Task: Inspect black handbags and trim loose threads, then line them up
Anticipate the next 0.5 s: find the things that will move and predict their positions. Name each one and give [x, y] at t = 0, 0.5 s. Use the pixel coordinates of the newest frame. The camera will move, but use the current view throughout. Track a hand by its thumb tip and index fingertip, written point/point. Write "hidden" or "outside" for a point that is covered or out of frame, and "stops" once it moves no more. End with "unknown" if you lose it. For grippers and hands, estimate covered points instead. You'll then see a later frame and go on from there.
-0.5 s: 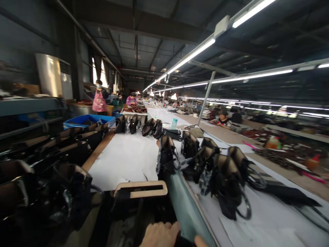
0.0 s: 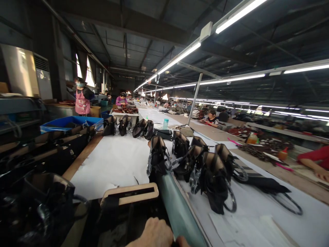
black handbag: [175, 244] outside
left hand: [165, 241]/[167, 245] [162, 221]/[161, 229]

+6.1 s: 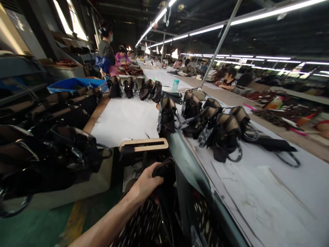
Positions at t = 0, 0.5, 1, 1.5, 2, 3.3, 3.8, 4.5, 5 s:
black handbag: [177, 209] outside outside [191, 246] [209, 229] [227, 246] [230, 245] stops
left hand: [165, 182]/[169, 170] [175, 203]/[178, 192] [179, 206]/[181, 194] [178, 208]/[178, 194] [178, 185]/[189, 189] [214, 214]/[216, 202] [215, 205]/[213, 208] [213, 203]/[212, 207] [213, 203]/[211, 206]

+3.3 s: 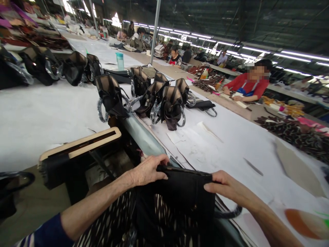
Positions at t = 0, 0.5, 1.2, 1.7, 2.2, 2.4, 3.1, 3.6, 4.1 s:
black handbag: [177, 196] [179, 194] [180, 193] [180, 193] [177, 186] [175, 186] [176, 185] [177, 187] [178, 191]
left hand: [167, 178]/[169, 166] [167, 170]/[166, 173] [166, 169]/[167, 172] [167, 168]/[166, 171] [168, 166]/[170, 173] [166, 169]/[169, 175] [167, 170]/[168, 175] [166, 174]/[169, 178] [165, 176]/[168, 180]
right hand: [206, 186]/[214, 196] [207, 186]/[217, 196] [208, 189]/[213, 200] [208, 191]/[218, 203] [207, 188]/[218, 196] [204, 188]/[208, 195] [200, 174]/[196, 180] [198, 170]/[198, 178] [193, 170]/[201, 182]

